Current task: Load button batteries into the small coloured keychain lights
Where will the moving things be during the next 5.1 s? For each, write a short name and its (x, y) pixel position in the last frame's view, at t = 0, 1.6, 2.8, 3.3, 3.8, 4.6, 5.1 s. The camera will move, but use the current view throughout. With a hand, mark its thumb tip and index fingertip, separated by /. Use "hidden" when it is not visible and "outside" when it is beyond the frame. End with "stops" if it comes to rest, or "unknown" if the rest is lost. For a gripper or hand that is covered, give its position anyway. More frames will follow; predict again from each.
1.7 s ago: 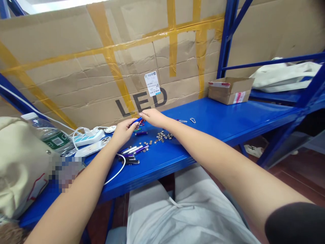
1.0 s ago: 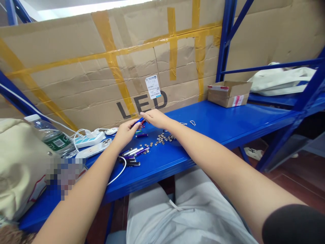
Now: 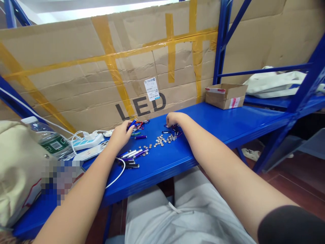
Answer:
blue keychain light: (132, 124) (133, 124) (136, 128) (138, 129) (125, 126) hidden hidden
purple keychain light: (140, 138) (140, 138) (140, 138) (140, 138) (140, 138) (140, 139) (130, 129)
left hand: (134, 125)/(134, 123) (138, 122)/(136, 128) (141, 129)/(140, 133) (142, 130)/(141, 134) (131, 126)/(131, 128) (141, 140)/(143, 139) (132, 130)/(131, 128)
right hand: (169, 127)/(169, 126) (138, 121)/(142, 127) (141, 125)/(143, 128) (143, 128)/(149, 133) (144, 124)/(145, 126) (151, 136)/(148, 136) (148, 141)/(147, 140)

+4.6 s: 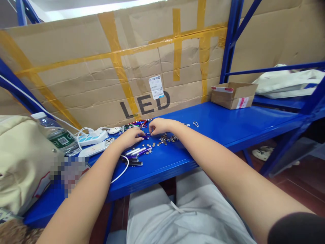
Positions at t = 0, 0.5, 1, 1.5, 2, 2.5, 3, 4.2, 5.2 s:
purple keychain light: (144, 137) (134, 127) (136, 130) (138, 131) stops
left hand: (144, 138)/(146, 138) (136, 128)/(134, 126) (137, 133)/(136, 132) (140, 136)/(139, 134) (141, 137)/(142, 132) (140, 135)/(141, 132) (140, 135)/(140, 132) (142, 136)/(143, 134) (142, 136)/(143, 134)
right hand: (154, 135)/(152, 134) (152, 139)/(151, 138) (146, 135)/(142, 137) (144, 130)/(140, 126) (143, 130)/(139, 128) (144, 129)/(140, 125) (155, 145)/(152, 142) (149, 124)/(146, 125) (158, 139)/(159, 137)

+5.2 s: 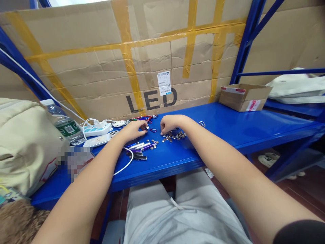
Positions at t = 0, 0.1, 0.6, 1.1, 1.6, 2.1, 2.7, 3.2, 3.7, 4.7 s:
right hand: (162, 135)/(164, 133) (164, 135)/(164, 133) (165, 137)/(165, 136) (154, 128)/(154, 128) (163, 129)/(166, 128) (157, 128)/(156, 128) (161, 122)/(161, 120) (181, 125)/(182, 123) (179, 136)/(185, 130) (158, 121)/(160, 123)

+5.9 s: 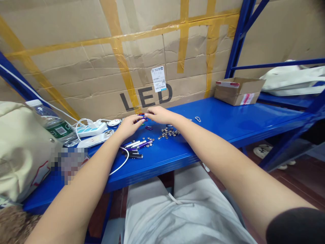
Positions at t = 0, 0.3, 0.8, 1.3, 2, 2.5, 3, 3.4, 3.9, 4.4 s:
purple keychain light: (143, 118) (143, 120) (144, 118) (145, 118) (139, 121) (136, 121) (138, 122) (142, 125) (141, 121) (140, 121)
purple carabiner clip: (149, 128) (149, 128) (149, 128) (149, 128) (148, 129) (147, 130) (150, 129) (146, 127) (144, 123) hidden
left hand: (145, 120)/(146, 120) (145, 122)/(146, 124) (145, 122)/(147, 121) (146, 120)/(146, 119) (141, 120)/(143, 120) (138, 124)/(138, 122) (141, 126)/(140, 127) (147, 126)/(140, 130) (145, 121)/(138, 126) (144, 128)/(143, 124)
right hand: (145, 115)/(148, 118) (148, 119)/(146, 120) (149, 119)/(152, 122) (150, 118)/(152, 120) (145, 131)/(141, 127) (148, 130)/(148, 130) (147, 132)/(153, 129) (147, 127)/(150, 129) (143, 126)/(145, 127) (143, 121)/(145, 123)

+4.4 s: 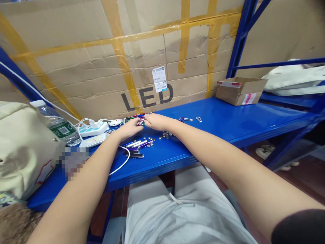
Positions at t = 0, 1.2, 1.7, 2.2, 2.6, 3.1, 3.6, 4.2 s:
blue keychain light: hidden (127, 146) (129, 130) (135, 127) (140, 127) stops
left hand: (144, 129)/(144, 125) (129, 145)/(131, 141) (133, 137)/(134, 136) (142, 133)/(142, 129) (145, 134)/(146, 131) (144, 133)/(146, 132) (142, 128)/(146, 125) (144, 129)/(147, 127)
right hand: (144, 121)/(145, 124) (146, 129)/(146, 128) (147, 137)/(145, 136) (149, 137)/(149, 137) (146, 129)/(146, 128) (144, 124)/(141, 125) (152, 135)/(152, 133) (156, 136)/(154, 135)

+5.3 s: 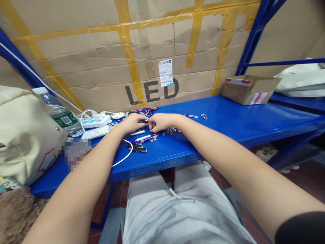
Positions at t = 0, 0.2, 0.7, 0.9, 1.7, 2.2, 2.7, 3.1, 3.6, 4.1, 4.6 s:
right hand: (156, 131)/(152, 132) (157, 129)/(152, 131) (153, 133)/(149, 134) (150, 122)/(148, 121) (151, 118)/(147, 115) (157, 134)/(153, 134) (157, 130)/(155, 131) (155, 129)/(151, 129) (157, 129)/(153, 129) (157, 134)/(154, 131) (151, 121)/(148, 119)

